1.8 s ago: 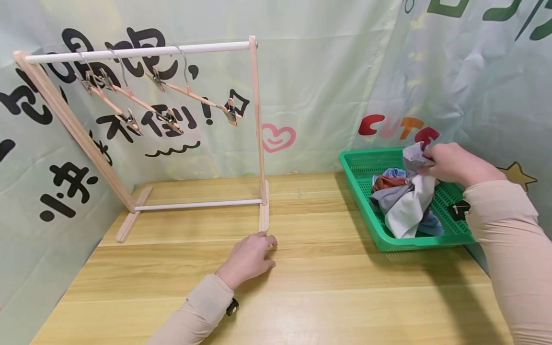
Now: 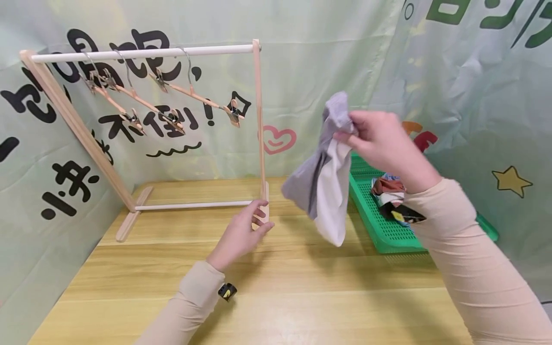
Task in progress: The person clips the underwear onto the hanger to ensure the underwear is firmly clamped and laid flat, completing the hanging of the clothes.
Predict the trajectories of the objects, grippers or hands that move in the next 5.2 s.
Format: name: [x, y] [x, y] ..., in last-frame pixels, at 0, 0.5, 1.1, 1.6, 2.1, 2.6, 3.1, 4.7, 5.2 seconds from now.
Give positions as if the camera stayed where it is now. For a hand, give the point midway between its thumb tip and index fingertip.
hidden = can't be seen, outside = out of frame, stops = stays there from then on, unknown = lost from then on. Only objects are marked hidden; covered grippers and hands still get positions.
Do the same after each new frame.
grey underwear with white waistband: [324, 174] [297, 239] [298, 244] [299, 246] [288, 230] [290, 239] [291, 241] [286, 235] [285, 235]
left hand: [276, 217] [269, 230] [267, 232] [266, 240] [252, 215] [252, 238] [248, 233] [238, 240] [254, 227]
right hand: [343, 137] [320, 199] [321, 215] [327, 222] [329, 204] [330, 243] [321, 225] [332, 235] [320, 238]

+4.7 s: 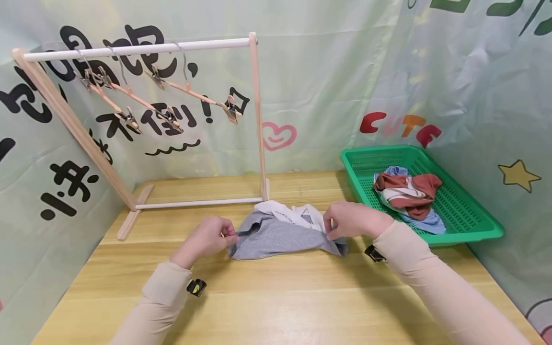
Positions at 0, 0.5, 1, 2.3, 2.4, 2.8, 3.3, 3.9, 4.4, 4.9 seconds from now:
grey underwear with white waistband: [287, 233] [286, 233] [289, 238] [287, 250] [286, 250] [288, 241] [286, 234] [305, 239] [307, 240] [313, 249]
left hand: [239, 239] [255, 225] [262, 261] [263, 232] [259, 235] [248, 235] [241, 231] [259, 269] [260, 275] [271, 298]
right hand: [333, 232] [322, 236] [332, 233] [330, 218] [331, 218] [328, 196] [315, 227] unknown

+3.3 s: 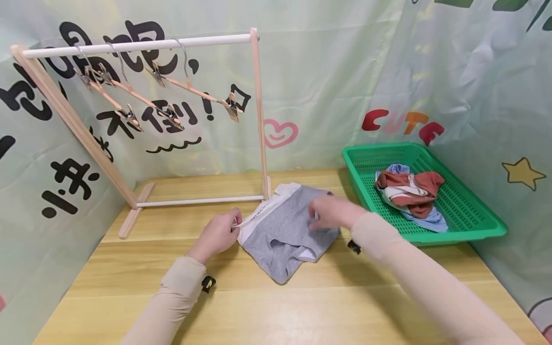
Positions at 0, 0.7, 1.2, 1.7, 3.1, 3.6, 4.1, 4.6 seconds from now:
grey underwear with white waistband: [287, 232] [307, 237] [309, 238] [315, 247] [307, 249] [315, 253] [321, 246] [321, 246]
left hand: [242, 229] [260, 267] [262, 273] [273, 296] [272, 299] [277, 282] [291, 276] [295, 272]

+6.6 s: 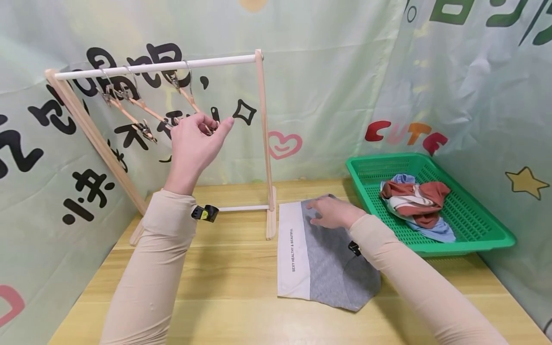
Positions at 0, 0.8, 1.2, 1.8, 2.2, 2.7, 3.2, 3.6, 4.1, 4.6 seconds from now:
wooden clip hanger: [191, 102] [200, 101] [199, 102] [199, 97] [204, 103] [209, 137] [216, 168] [229, 197] [253, 230] [268, 241]
left hand: [228, 125] [204, 123] [198, 129] [199, 124] [201, 134] [203, 168] [206, 205] [218, 234] [242, 266] [263, 275]

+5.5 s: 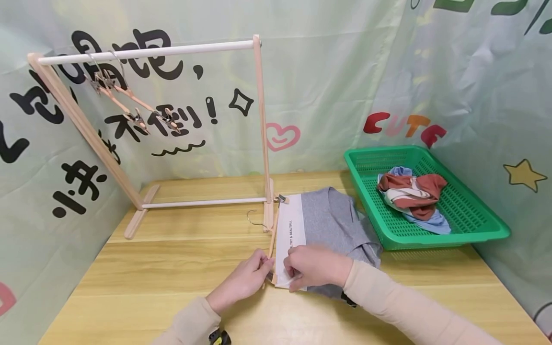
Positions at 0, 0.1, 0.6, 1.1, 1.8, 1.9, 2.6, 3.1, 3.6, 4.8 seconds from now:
left hand: [276, 265] [275, 267] [267, 280] [262, 277] [263, 276] [263, 278] [262, 280] [262, 284] [263, 281] [271, 277]
right hand: [298, 286] [297, 289] [294, 291] [292, 294] [286, 292] [285, 292] [289, 286] stops

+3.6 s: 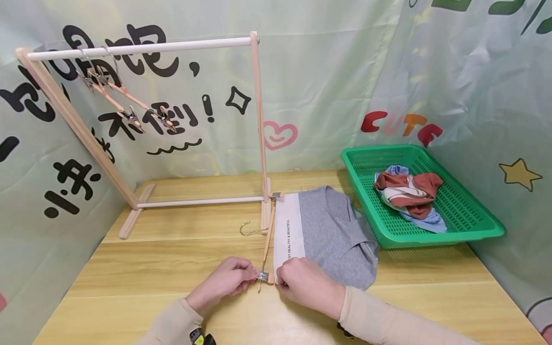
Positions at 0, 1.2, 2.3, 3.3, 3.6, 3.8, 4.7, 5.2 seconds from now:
grey underwear with white waistband: [323, 239] [322, 238] [323, 239] [318, 250] [318, 250] [318, 250] [313, 248] [313, 249]
left hand: [261, 280] [269, 276] [273, 281] [272, 219] [276, 207] [279, 202] stops
right hand: [290, 288] [289, 288] [287, 288] [298, 238] [299, 222] [300, 212] [295, 198] [295, 203]

